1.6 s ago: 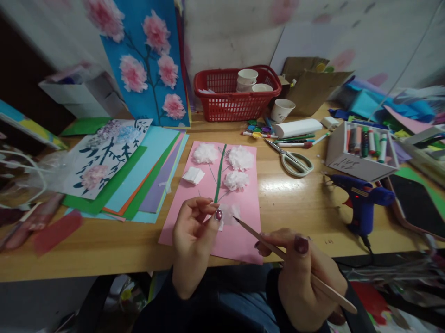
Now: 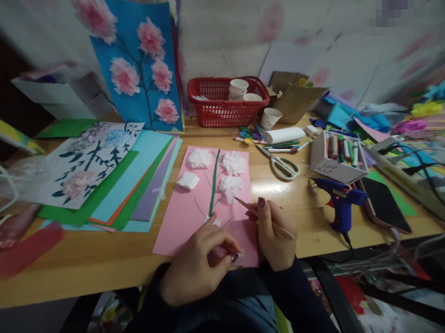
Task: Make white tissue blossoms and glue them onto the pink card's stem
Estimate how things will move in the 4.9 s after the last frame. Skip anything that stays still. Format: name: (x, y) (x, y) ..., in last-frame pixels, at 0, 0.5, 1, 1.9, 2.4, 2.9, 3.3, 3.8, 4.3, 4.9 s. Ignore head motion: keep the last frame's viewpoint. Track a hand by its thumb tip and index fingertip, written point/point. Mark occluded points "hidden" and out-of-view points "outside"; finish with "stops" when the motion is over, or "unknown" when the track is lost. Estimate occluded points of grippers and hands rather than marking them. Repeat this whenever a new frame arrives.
pointed wooden craft stick: (263, 217) (256, 209) (251, 197) (293, 228) (296, 238) (299, 247) (293, 238) (284, 214) (271, 201) (272, 198)
small white tissue square: (238, 254) (233, 260) (231, 264) (230, 232) (245, 214) (252, 210) (248, 204) (250, 194) (238, 189) hidden
left hand: (227, 253)/(240, 257) (222, 253)/(238, 255) (222, 250)/(238, 251) (223, 226)/(222, 218) (241, 213)/(233, 203) (250, 217)/(237, 200) (247, 227)/(240, 199) (233, 228)/(241, 214) (236, 232)/(239, 215) (237, 230)/(239, 213)
right hand: (259, 203)/(248, 212) (251, 194)/(243, 204) (241, 182)/(241, 202) (307, 205)/(275, 220) unknown

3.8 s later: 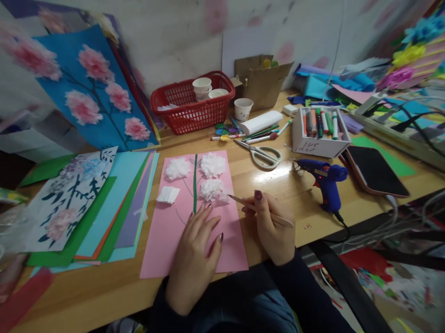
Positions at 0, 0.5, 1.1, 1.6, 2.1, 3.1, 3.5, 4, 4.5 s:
pointed wooden craft stick: (259, 210) (246, 199) (247, 195) (244, 193) (239, 186) (257, 189) (252, 188) (245, 190) (242, 207)
small white tissue square: (223, 197) (213, 193) hidden hidden hidden hidden hidden hidden hidden
right hand: (256, 194)/(242, 204) (240, 183)/(236, 199) (244, 178)/(237, 194) (235, 179)/(233, 196) (227, 172)/(227, 190) (255, 165)/(246, 188) (250, 167)/(243, 189) (235, 175)/(234, 192) (229, 210)/(230, 213)

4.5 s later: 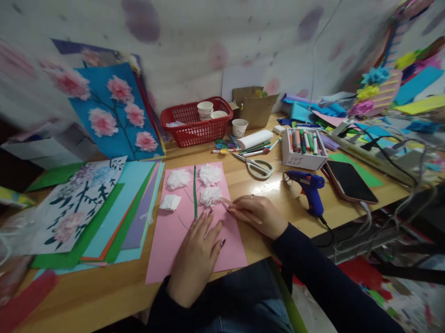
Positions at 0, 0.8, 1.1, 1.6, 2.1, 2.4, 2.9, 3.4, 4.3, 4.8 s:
pointed wooden craft stick: (240, 209) (270, 218) (262, 223) (237, 226) (230, 235) (223, 235) (222, 230) stops
small white tissue square: hidden (200, 244) (200, 242) (201, 233) (199, 238) (199, 242) (200, 232) (203, 229) (196, 236) (186, 231)
left hand: (218, 238)/(223, 224) (175, 226)/(177, 214) (193, 236)/(192, 237) (199, 229)/(182, 226) (203, 240)/(201, 237) (208, 247)/(204, 241) (207, 252)/(206, 225) (202, 255)/(206, 223) (190, 238)/(199, 234) (182, 237)/(188, 233)
right hand: (229, 210)/(230, 215) (281, 203)/(257, 211) (270, 206)/(249, 217) (231, 232)/(226, 243) (214, 241)/(222, 249) (205, 244)/(218, 249) (204, 237)/(219, 240) (206, 235)/(222, 236) (206, 239)/(223, 242) (206, 238)/(222, 242)

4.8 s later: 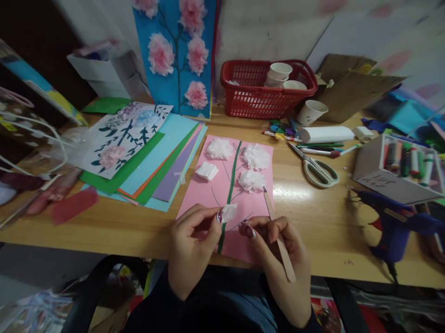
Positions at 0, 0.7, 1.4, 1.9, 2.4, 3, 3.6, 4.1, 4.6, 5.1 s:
pointed wooden craft stick: (278, 234) (274, 235) (281, 240) (279, 247) (286, 247) (300, 252) (328, 194) (309, 186) (328, 195) (316, 191)
small white tissue square: (229, 213) (234, 220) (239, 230) (237, 235) (236, 231) (259, 228) (278, 199) (274, 191) (273, 185) (270, 185)
left hand: (219, 215)/(227, 214) (221, 215)/(224, 212) (233, 226)/(239, 224) (234, 226)/(230, 206) (234, 224)/(229, 201) (259, 232)/(243, 204) (264, 198)/(257, 193) (263, 191)/(265, 193) (260, 183)/(261, 183) (258, 181)/(262, 182)
right hand: (250, 230)/(270, 245) (248, 226)/(263, 242) (253, 236)/(270, 250) (255, 253)/(262, 265) (265, 253)/(267, 257) (275, 263)/(272, 254) (395, 156)/(314, 194) (341, 158)/(291, 185) (368, 170)/(310, 197) (349, 165)/(303, 193)

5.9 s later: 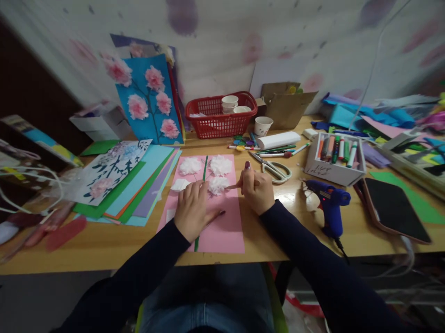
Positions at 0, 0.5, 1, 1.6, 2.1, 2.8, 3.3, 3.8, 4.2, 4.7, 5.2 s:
pointed wooden craft stick: (242, 185) (229, 175) (223, 174) (228, 173) (238, 179) (266, 186) (275, 234) (258, 240) (240, 230) (233, 241) (223, 262)
left hand: (222, 206)/(211, 183) (222, 210)/(209, 191) (222, 207)/(208, 193) (223, 210)/(207, 193) (223, 210)/(207, 193) (221, 211)/(205, 192) (235, 213)/(235, 208) (225, 217)/(229, 216) (217, 213)/(218, 213) (206, 216)/(209, 213) (199, 223)/(198, 225)
right hand: (243, 166)/(240, 190) (224, 145)/(229, 171) (229, 141)/(226, 169) (244, 143)/(234, 171) (221, 174)/(227, 186) (258, 167)/(253, 186) (281, 218)/(260, 226) (270, 224)/(252, 232) (247, 210)/(240, 226) (223, 225)/(231, 237) (219, 247)/(212, 244)

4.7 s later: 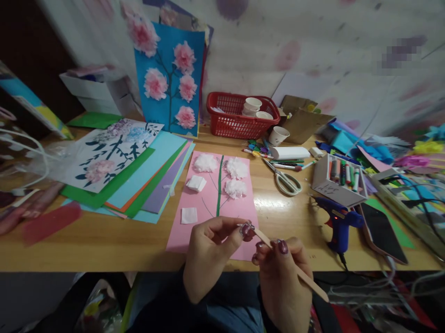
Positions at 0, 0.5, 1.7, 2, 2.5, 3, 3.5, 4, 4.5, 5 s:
pointed wooden craft stick: (285, 259) (283, 283) (290, 237) (290, 236) (296, 244) (303, 255) (287, 238) (256, 248) (252, 249) (252, 248)
small white tissue square: (189, 216) (189, 216) (189, 216) (189, 216) (190, 215) (188, 217) (189, 217) (221, 226) (221, 242) (222, 233)
left hand: (249, 227)/(251, 224) (239, 234)/(240, 236) outside (335, 316)/(335, 319) (189, 212)/(187, 206) (182, 214)/(177, 216) (183, 212)/(184, 207) (221, 228)/(211, 235) (225, 241)/(222, 242) (215, 238)/(230, 227)
right hand: (276, 242)/(276, 253) (266, 263)/(273, 264) (277, 217)/(276, 225) (283, 212)/(273, 217) unknown

